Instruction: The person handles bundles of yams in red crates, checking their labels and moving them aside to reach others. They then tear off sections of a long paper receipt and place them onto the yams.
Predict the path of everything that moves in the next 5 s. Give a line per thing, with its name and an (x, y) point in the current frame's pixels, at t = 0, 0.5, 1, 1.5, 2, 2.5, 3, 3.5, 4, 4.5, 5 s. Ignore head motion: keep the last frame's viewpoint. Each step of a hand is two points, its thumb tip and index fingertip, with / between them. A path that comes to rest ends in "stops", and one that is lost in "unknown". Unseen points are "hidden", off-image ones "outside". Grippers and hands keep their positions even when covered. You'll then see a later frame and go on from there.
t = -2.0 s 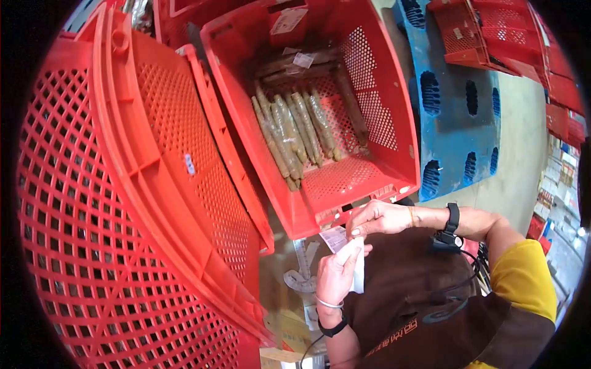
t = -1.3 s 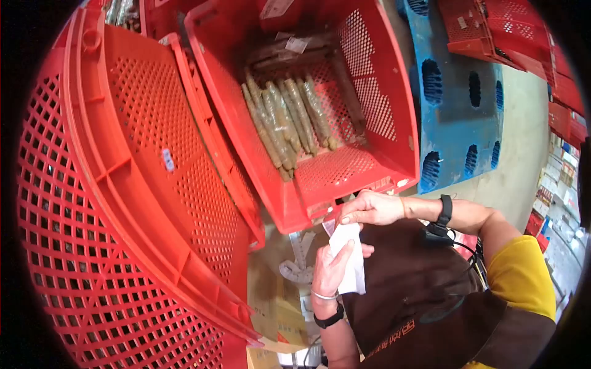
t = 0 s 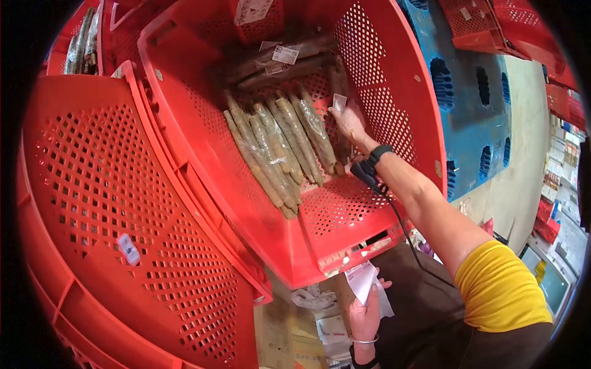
long white paper label strip: (366, 283) (368, 301) (350, 334) (344, 368) (346, 327) (344, 314) (355, 321) (368, 296) (360, 292) (357, 296) (362, 299)
plastic-wrapped yam bundle: (342, 109) (354, 125) (401, 162) (389, 170) (345, 117) (353, 109) stops
small white printed label: (339, 102) (357, 149) hidden hidden hidden (355, 107) stops
small white printed label: hidden hidden hidden hidden hidden hidden (327, 305) (323, 127) (318, 121) hidden hidden
left hand: (373, 286)/(375, 273) (377, 305)/(374, 289) (338, 343)/(349, 325) outside/(341, 355) (343, 329)/(337, 309) (344, 317)/(342, 298) (355, 312)/(355, 300) (381, 305)/(386, 292) (369, 296)/(371, 283) (363, 297)/(364, 283) (369, 304)/(369, 290)
right hand: (331, 110)/(346, 101) (349, 148)/(351, 118) (388, 215)/(389, 148) (396, 121)/(365, 149) (332, 112)/(340, 115) (316, 136)/(329, 119) (364, 319)/(340, 313) (329, 129)/(328, 129) (311, 141)/(315, 117) (310, 140)/(321, 126) (313, 150)/(310, 133)

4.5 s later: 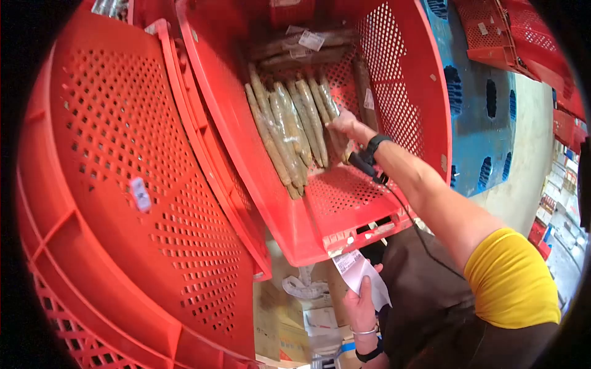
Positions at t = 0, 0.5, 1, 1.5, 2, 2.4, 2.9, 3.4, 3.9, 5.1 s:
long white paper label strip: (360, 276) (365, 280) (371, 311) (364, 321) (354, 312) (339, 293) (342, 304) (363, 290) (349, 285) (356, 298)
plastic-wrapped yam bundle: (332, 115) (331, 118) (376, 170) (359, 149) (342, 131) (353, 105) stops
plastic-wrapped yam bundle: (309, 123) (309, 123) (309, 123) (309, 123) (309, 123) (309, 123) (309, 123) (309, 123) (309, 123) (355, 99)
small white printed label: hidden hidden hidden hidden hidden hidden (330, 293) (314, 178) (308, 127) (350, 134)
left hand: (366, 277)/(367, 264) (372, 285)/(372, 271) (377, 311)/(368, 288) (357, 320)/(358, 299) (351, 312)/(349, 295) (342, 296)/(339, 282) (352, 305)/(350, 293) (376, 308)/(383, 297) (360, 300)/(365, 288) (361, 298)/(354, 280)
right hand: (323, 125)/(335, 114) (326, 133)/(325, 117) (350, 188)/(366, 133) (371, 99)/(340, 115) (333, 117)/(331, 122) (343, 113)/(361, 104) (364, 307)/(339, 299) (325, 170)/(322, 172) (318, 157)/(308, 138) (345, 142)/(338, 103)

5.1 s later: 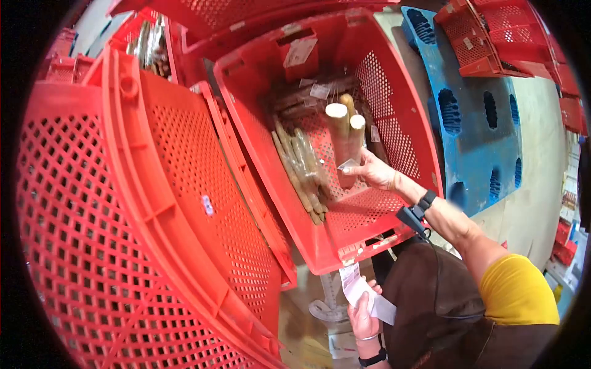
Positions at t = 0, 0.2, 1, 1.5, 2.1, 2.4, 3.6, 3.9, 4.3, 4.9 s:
long white paper label strip: (363, 293) (362, 299) (369, 301) (362, 298) (360, 281) (352, 288) (353, 274) (354, 274) (353, 286) (367, 295)
plastic-wrapped yam bundle: (346, 141) (341, 146) (356, 177) (320, 125) (308, 80) stops
small white printed label: (348, 166) (349, 164) (361, 158) (334, 108) hidden hidden hidden hidden hidden hidden
small white printed label: hidden hidden hidden hidden hidden hidden hidden hidden (349, 285) (375, 299)
left hand: (366, 293)/(361, 280) (357, 295)/(360, 283) (367, 301)/(368, 289) (357, 297)/(358, 286) (364, 282)/(364, 272) (366, 291)/(361, 276) (361, 272)/(354, 264) (359, 274)/(361, 263) (362, 282)/(361, 271) (385, 299)/(390, 291)
right hand: (344, 172)/(339, 144) (346, 180)/(339, 149) (362, 157)/(346, 171) (329, 106)/(313, 114) (285, 95)/(290, 109) (348, 231)/(342, 224) (291, 91)/(279, 81) (300, 127)/(283, 119) (378, 280)/(353, 272) (383, 294)/(377, 294)

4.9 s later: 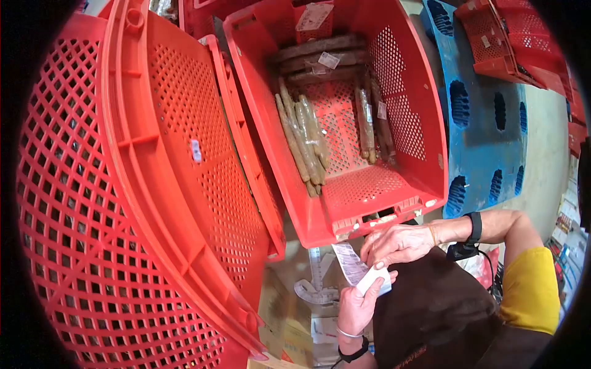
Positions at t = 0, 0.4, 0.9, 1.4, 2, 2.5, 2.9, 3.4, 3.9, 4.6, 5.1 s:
long white paper label strip: (361, 271) (368, 260) (360, 259) (354, 265) (356, 263) (364, 273) (367, 283) (369, 291) (363, 293) (358, 290) (350, 271)
plastic-wrapped yam bundle: (297, 138) (297, 138) (297, 138) (297, 138) (295, 139) (396, 128) (413, 152) (399, 157) (367, 163) (373, 139) (345, 123)
small white printed label: (369, 277) (327, 143) (296, 141) (295, 143) (297, 150) (372, 159) hidden hidden hidden (374, 105) (344, 126)
left hand: (381, 278)/(387, 270) (383, 274)/(388, 265) (374, 272)/(379, 261) (369, 278)/(372, 267) (369, 273)/(370, 261) (377, 281)/(375, 264) (375, 289)/(376, 274) (376, 296)/(379, 281) (368, 299)/(371, 284) (367, 291)/(370, 278) (355, 276)/(359, 266)
right hand: (380, 271)/(372, 272) (338, 142)/(338, 147) (304, 164)/(301, 154) (295, 118)/(303, 111) (279, 127)/(287, 117) (394, 154)/(383, 121) (404, 172)/(407, 142) (400, 176)/(399, 141) (386, 174)/(382, 141) (382, 92)/(377, 101) (343, 100)/(352, 100)

